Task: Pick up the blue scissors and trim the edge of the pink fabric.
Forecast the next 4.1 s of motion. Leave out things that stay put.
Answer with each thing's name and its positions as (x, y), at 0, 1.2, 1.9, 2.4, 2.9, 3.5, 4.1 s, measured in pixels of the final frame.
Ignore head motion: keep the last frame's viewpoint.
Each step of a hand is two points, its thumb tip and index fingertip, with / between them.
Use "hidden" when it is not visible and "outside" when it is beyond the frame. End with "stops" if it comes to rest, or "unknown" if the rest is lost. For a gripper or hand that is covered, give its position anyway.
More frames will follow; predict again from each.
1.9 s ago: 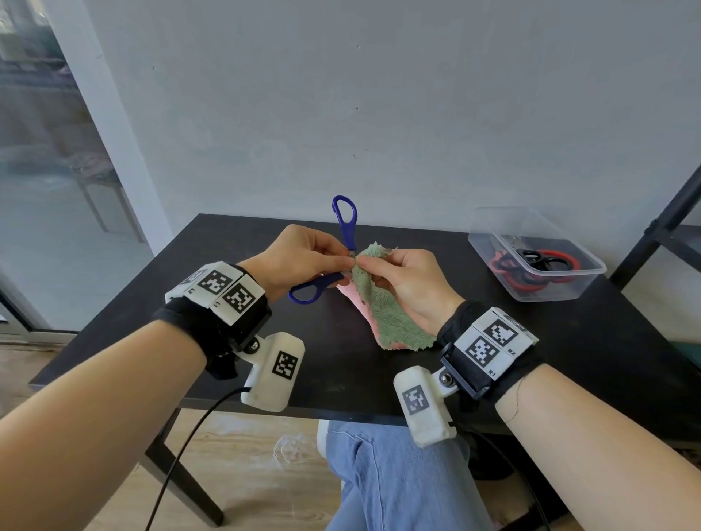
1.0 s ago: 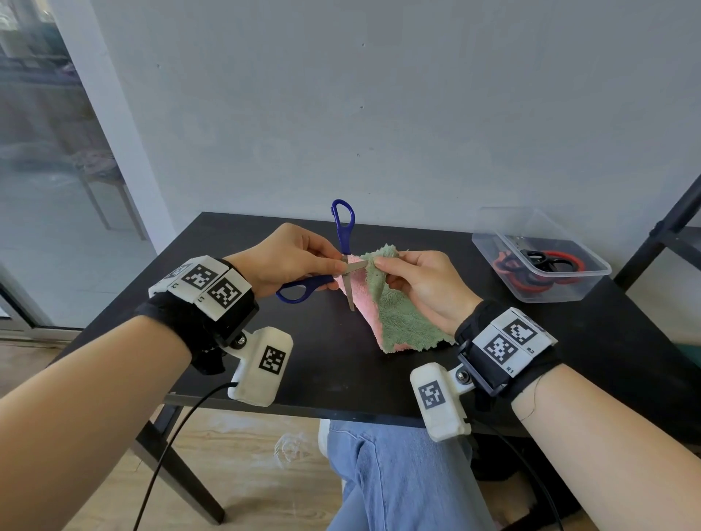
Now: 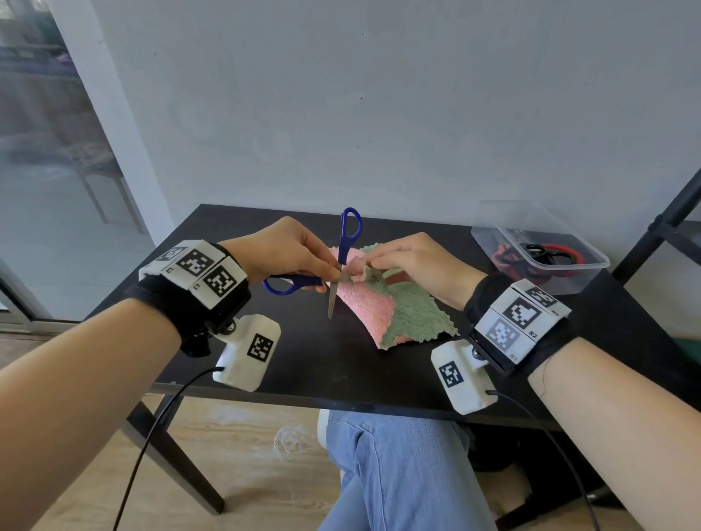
blue-handled scissors: (338, 274) (344, 275) (316, 270) (313, 268) (316, 253) (330, 277) (338, 283)
pink and green cloth: (392, 302) (393, 306) (395, 298) (394, 299) (399, 296) (401, 289) (392, 305)
left hand: (340, 273)/(340, 275) (347, 275)/(342, 278) (321, 269)/(320, 274) (316, 293)/(310, 278) (312, 252)/(308, 257) (331, 276)/(321, 281) (345, 279)/(337, 278)
right hand: (371, 260)/(358, 266) (354, 277)/(354, 279) (383, 273)/(383, 277) (390, 274)/(386, 275) (389, 266)/(385, 265) (371, 243)/(365, 239) (344, 277)/(340, 270)

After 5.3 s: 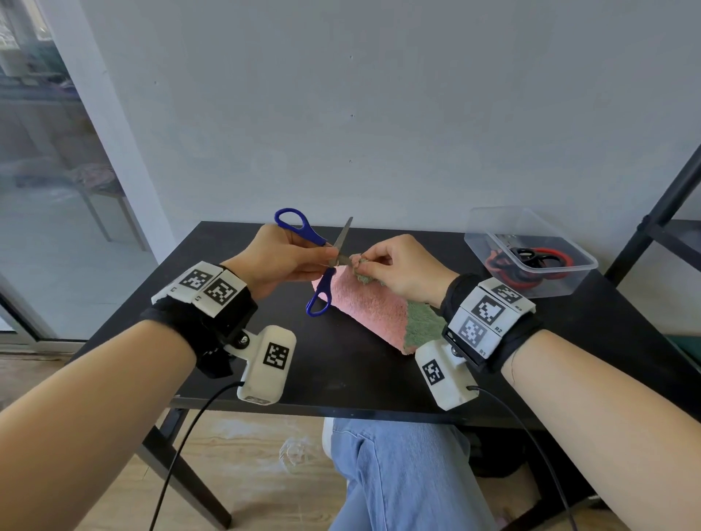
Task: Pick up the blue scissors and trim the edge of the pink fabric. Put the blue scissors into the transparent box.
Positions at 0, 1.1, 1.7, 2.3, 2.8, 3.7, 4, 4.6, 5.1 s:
blue-handled scissors: (332, 256) (338, 285) (339, 279) (338, 281) (324, 275) (338, 230) (377, 227) (440, 226) (489, 238)
pink and green cloth: (383, 307) (387, 308) (383, 309) (384, 309) (381, 303) (391, 321) stops
left hand: (336, 252)/(335, 252) (342, 286)/(339, 288) (343, 277)/(340, 282) (343, 279)/(338, 283) (328, 273)/(324, 278) (336, 225)/(332, 221) (374, 221)/(369, 219) (397, 234)/(397, 234) (472, 256)/(471, 254)
right hand: (354, 263)/(352, 272) (350, 278)/(344, 274) (347, 278)/(348, 282) (358, 277)/(359, 283) (375, 270)/(384, 276) (377, 256)/(372, 275) (378, 269)/(373, 280) (446, 266)/(438, 271) (496, 261)/(488, 263)

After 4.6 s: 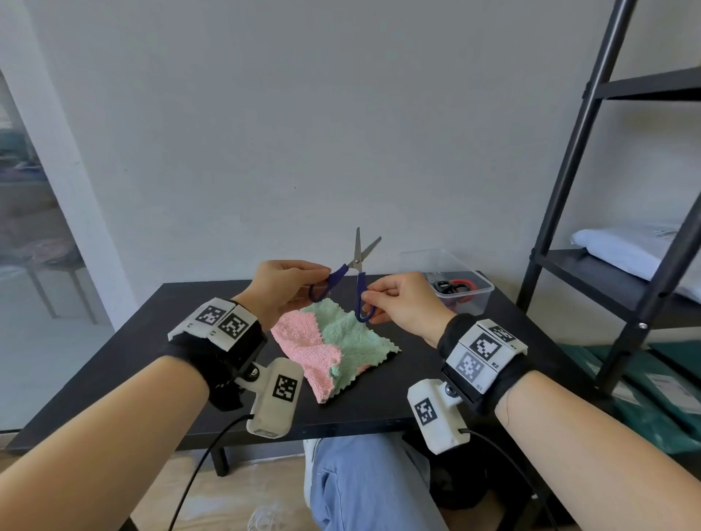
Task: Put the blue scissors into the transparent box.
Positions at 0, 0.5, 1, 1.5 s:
blue-handled scissors: (357, 265) (397, 271) (448, 266) (447, 275)
left hand: (326, 274)/(326, 274) (385, 286)/(387, 285) (437, 283)/(440, 275) (430, 277)/(432, 278)
right hand: (365, 295)/(361, 300) (404, 288)/(400, 290) (460, 278)/(456, 274) (458, 275)/(456, 277)

